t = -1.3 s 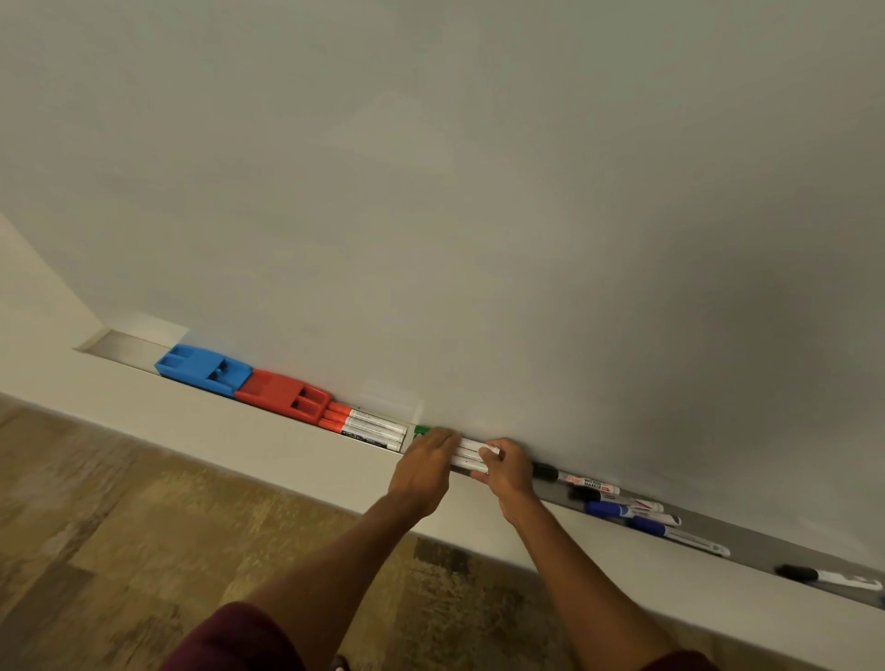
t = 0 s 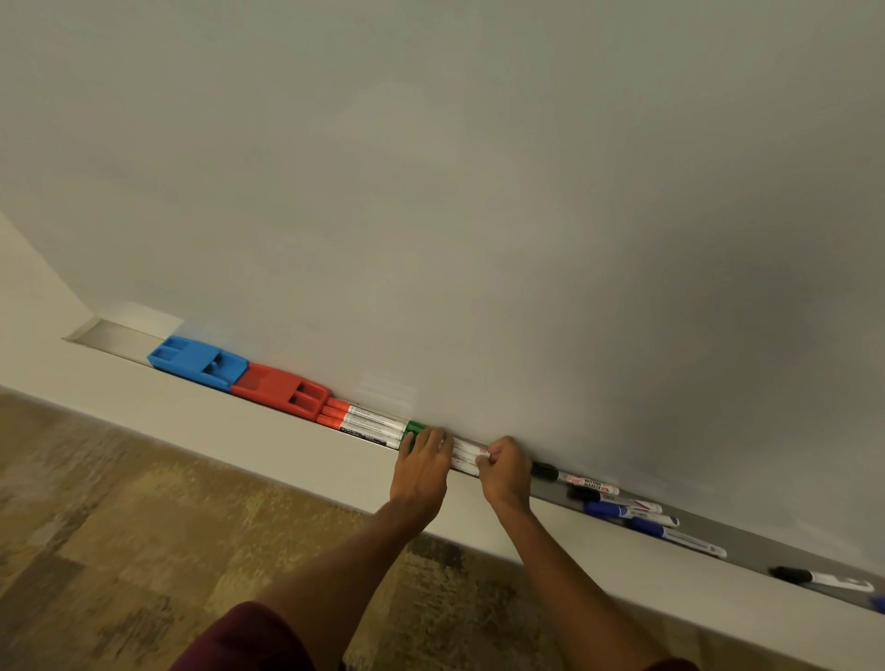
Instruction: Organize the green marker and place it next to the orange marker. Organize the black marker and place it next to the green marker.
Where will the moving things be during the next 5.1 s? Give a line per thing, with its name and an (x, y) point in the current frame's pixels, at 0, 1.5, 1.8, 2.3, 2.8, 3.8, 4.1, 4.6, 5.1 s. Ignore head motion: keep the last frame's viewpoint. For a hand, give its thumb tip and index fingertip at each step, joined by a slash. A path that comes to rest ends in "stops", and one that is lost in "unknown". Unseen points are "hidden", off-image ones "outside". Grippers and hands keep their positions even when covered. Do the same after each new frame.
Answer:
black-capped marker: (575, 480) (575, 489) (570, 480) (550, 490) (559, 510) (544, 510) (560, 508) (573, 517) (589, 525)
black-capped marker: (615, 499) (615, 499) (615, 499) (615, 499) (615, 499) (616, 500) (578, 487) (569, 502) (586, 511)
left hand: (437, 458)/(448, 423) (510, 489)/(505, 483) (524, 479)/(508, 471) (523, 467)/(539, 464) (523, 481)/(542, 483) (538, 493)/(537, 482) (554, 492)/(551, 480) (561, 497)/(568, 490) (575, 504)/(574, 496)
right hand: (482, 456)/(489, 454) (542, 500)/(546, 468) (536, 494)/(541, 462) (551, 484)/(542, 469) (616, 523)/(609, 493) (608, 509)/(609, 490) (585, 484)/(578, 478) (597, 505)/(589, 490) (770, 553)/(764, 546)

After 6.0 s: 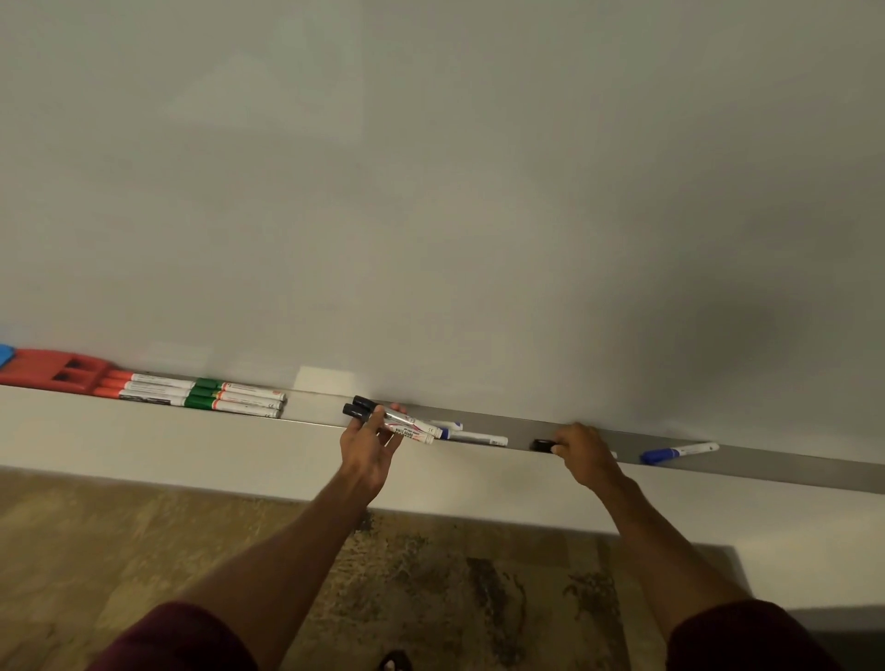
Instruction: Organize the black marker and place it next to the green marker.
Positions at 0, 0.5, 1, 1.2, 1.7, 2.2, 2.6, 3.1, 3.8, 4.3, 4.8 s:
black-capped marker: (389, 425) (388, 433) (367, 435) (346, 433) (317, 436) (312, 433) (322, 424) (320, 415) stops
black-capped marker: (398, 418) (397, 424) (375, 427) (353, 424) (325, 428) (319, 423) (331, 416) (328, 405) (337, 406) (330, 405) (327, 407)
black-capped marker: (574, 450) (508, 426) (384, 419) (362, 417) (334, 420) (328, 415) (340, 406) (337, 393) (344, 396) (335, 398) (329, 399)
blue-capped marker: (426, 422) (426, 422) (426, 422) (426, 422) (426, 422) (443, 428) (463, 426) stops
blue-capped marker: (465, 436) (465, 436) (465, 436) (465, 436) (465, 436) (485, 441) (499, 441) stops
left hand: (381, 411)/(387, 406) (380, 418)/(385, 411) (362, 418)/(370, 410) (348, 419)/(352, 409) (325, 420)/(321, 414) (315, 415)/(308, 410) (326, 407)/(321, 402) (320, 395)/(315, 389) (316, 401)/(330, 376) (317, 417)/(336, 387) (312, 418)/(322, 387)
right hand: (555, 445)/(558, 450) (490, 422)/(490, 420) (381, 413)/(367, 402) (360, 416)/(346, 399) (339, 419)/(329, 403) (403, 450)/(425, 413) (397, 418)/(417, 392) (358, 403)/(359, 395) (367, 402)/(370, 397) (357, 403)/(365, 396) (359, 410)/(369, 402)

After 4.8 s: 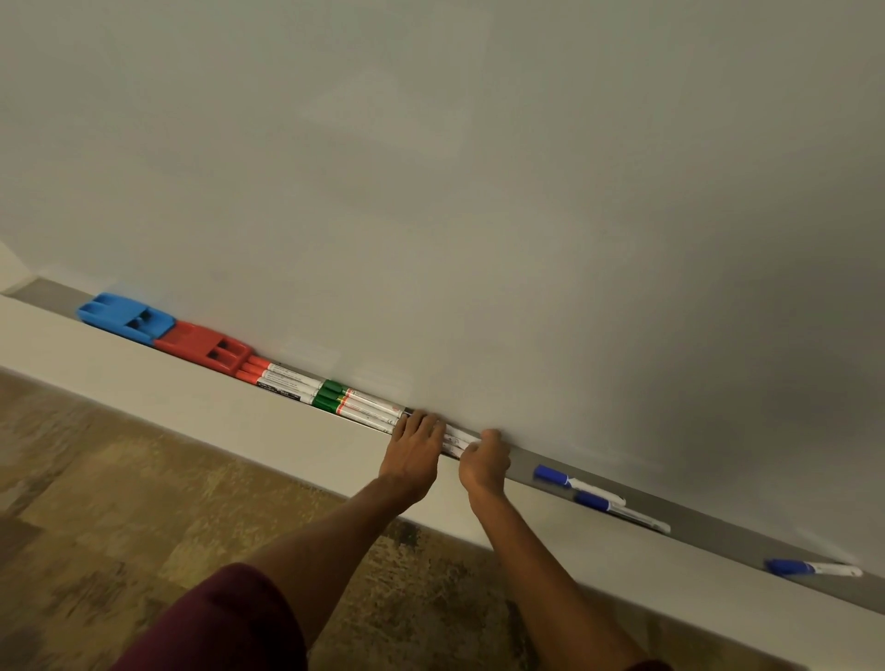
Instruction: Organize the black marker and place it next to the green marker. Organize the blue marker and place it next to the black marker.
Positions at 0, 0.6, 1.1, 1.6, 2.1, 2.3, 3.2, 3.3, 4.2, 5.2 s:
blue-capped marker: (579, 486) (579, 486) (579, 486) (580, 487) (550, 457) (533, 459) (521, 478) (516, 479) (481, 462) (593, 490)
blue-capped marker: (622, 512) (622, 512) (622, 512) (622, 512) (622, 512) (622, 512) (602, 500) (598, 502) (495, 458) (609, 485)
left hand: (430, 444)/(442, 414) (431, 444)/(440, 412) (478, 457)/(487, 433) (504, 478)/(507, 450) (530, 447)/(528, 442) (524, 442)/(530, 443) (513, 466)/(516, 459) (509, 466)/(509, 457) (487, 455)/(491, 443) (590, 475)/(591, 474)
right hand: (476, 446)/(483, 438) (473, 444)/(481, 435) (534, 467)/(534, 460) (555, 481)/(551, 471) (532, 451)/(527, 430) (525, 450)/(524, 428) (594, 502)/(592, 486) (598, 502)/(597, 492) (497, 461)/(499, 451) (736, 547)/(726, 527)

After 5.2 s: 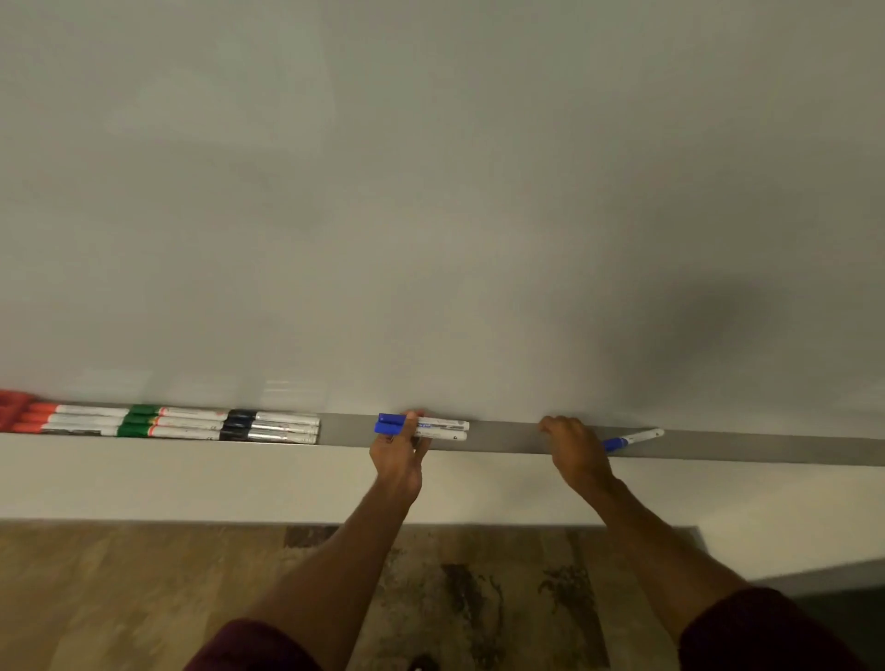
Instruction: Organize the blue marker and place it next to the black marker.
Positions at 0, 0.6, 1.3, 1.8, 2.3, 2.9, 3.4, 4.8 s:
blue-capped marker: (422, 432) (445, 438) (446, 444) (437, 440) (395, 439) (376, 431) (371, 440) (361, 440)
blue-capped marker: (423, 422) (471, 429) (474, 435) (457, 433) (404, 430) (372, 420) (363, 428) (355, 429)
blue-capped marker: (629, 440) (605, 440) (509, 431) (444, 421) (404, 419) (382, 412) (377, 421) (368, 422)
left hand: (417, 419)/(417, 418) (440, 424)/(439, 423) (444, 430)/(442, 429) (436, 425)/(435, 424) (398, 424)/(392, 424) (366, 412)/(353, 411) (375, 434)/(385, 406) (369, 438)/(374, 410)
right hand: (553, 442)/(545, 427) (583, 442)/(576, 440) (531, 435)/(521, 428) (465, 423)/(454, 417) (422, 426)/(419, 410) (410, 422)/(405, 415) (402, 429)/(400, 421) (404, 428)/(408, 423)

